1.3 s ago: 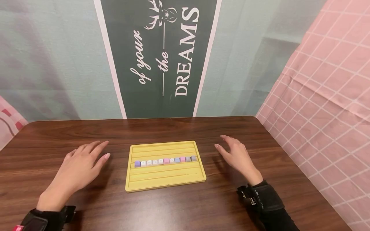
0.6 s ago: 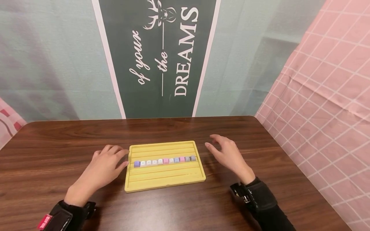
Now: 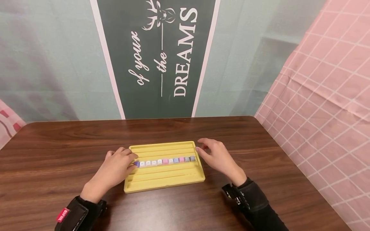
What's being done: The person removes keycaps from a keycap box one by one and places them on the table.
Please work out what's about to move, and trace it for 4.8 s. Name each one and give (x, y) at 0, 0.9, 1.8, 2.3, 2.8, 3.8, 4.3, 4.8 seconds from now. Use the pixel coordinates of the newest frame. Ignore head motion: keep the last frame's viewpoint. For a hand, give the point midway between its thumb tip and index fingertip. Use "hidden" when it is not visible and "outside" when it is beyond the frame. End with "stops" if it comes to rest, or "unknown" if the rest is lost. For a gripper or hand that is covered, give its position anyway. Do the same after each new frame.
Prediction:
purple keycap: (136, 164) (137, 166) (135, 164) (141, 177) (141, 194) (140, 198) stops
left hand: (139, 166) (138, 171) (136, 170) (143, 185) (140, 200) (138, 202) (138, 201) (141, 199)
right hand: (200, 146) (198, 152) (197, 154) (190, 163) (184, 169) (183, 174) stops

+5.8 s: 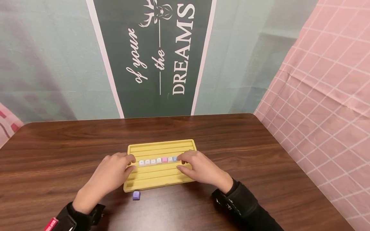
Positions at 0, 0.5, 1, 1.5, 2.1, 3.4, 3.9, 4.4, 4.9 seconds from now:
white keycap: (142, 163) (142, 163) (142, 163) (142, 163) (141, 164) (144, 167) (143, 190) (142, 197) (142, 196)
left hand: (136, 169) (128, 168) (122, 169) (121, 168) (123, 170) (130, 175) (132, 185) (131, 189) (131, 189)
right hand: (180, 167) (167, 165) (153, 167) (148, 165) (145, 167) (147, 171) (148, 194) (147, 200) (147, 199)

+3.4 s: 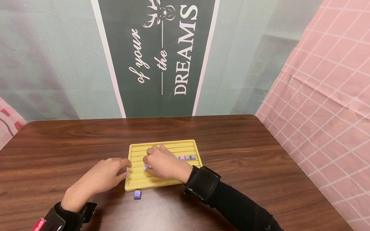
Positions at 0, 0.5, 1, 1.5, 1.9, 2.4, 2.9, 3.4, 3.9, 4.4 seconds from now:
white keycap: (145, 167) (144, 190) (143, 196) stops
left hand: (132, 174) (133, 184) (133, 188) (132, 188) (132, 188) (133, 188) (132, 185) (136, 180) (141, 174) (145, 169)
right hand: (149, 170) (149, 193) (148, 200) (148, 198) (148, 197) (148, 196) (148, 191) (154, 175) (165, 165) (170, 160)

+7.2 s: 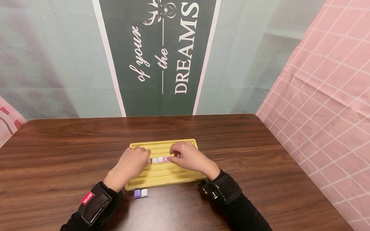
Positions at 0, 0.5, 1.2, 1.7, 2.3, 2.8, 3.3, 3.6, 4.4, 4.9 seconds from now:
white keycap: (149, 160) hidden hidden (149, 167) (156, 189) (156, 195) (155, 193) (154, 193) (154, 193) (152, 192)
left hand: (149, 163) (148, 162) (148, 161) (149, 168) (157, 188) (157, 194) (156, 194) (155, 194) (154, 194) (151, 176)
right hand: (172, 160) (171, 160) (172, 161) (172, 164) (174, 177) (170, 190) (170, 192) (170, 193) (170, 190) (179, 171)

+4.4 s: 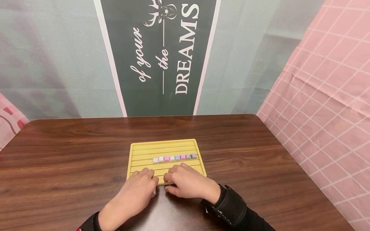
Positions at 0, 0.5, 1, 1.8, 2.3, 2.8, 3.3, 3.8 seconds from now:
white keycap: (156, 160) (156, 160) (156, 160) (156, 160) (157, 160) (156, 159) (157, 166) (159, 178)
left hand: (155, 193) (152, 175) (155, 163) (157, 161) (156, 161) (157, 162) (158, 169) (160, 181)
right hand: (171, 189) (179, 171) (187, 157) (187, 158) (185, 159) (185, 160) (182, 164) (178, 168)

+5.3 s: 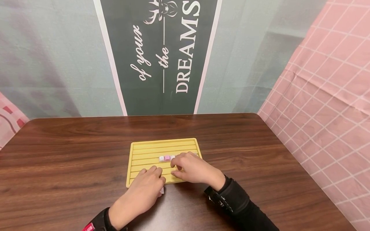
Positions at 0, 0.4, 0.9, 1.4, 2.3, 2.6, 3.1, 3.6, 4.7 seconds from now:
left hand: (162, 193) (162, 192) (162, 192) (157, 185) (143, 170) (141, 169) (140, 170) stops
right hand: (176, 174) (176, 175) (175, 175) (176, 174) (175, 166) (173, 165) (167, 161) (163, 160) (166, 163)

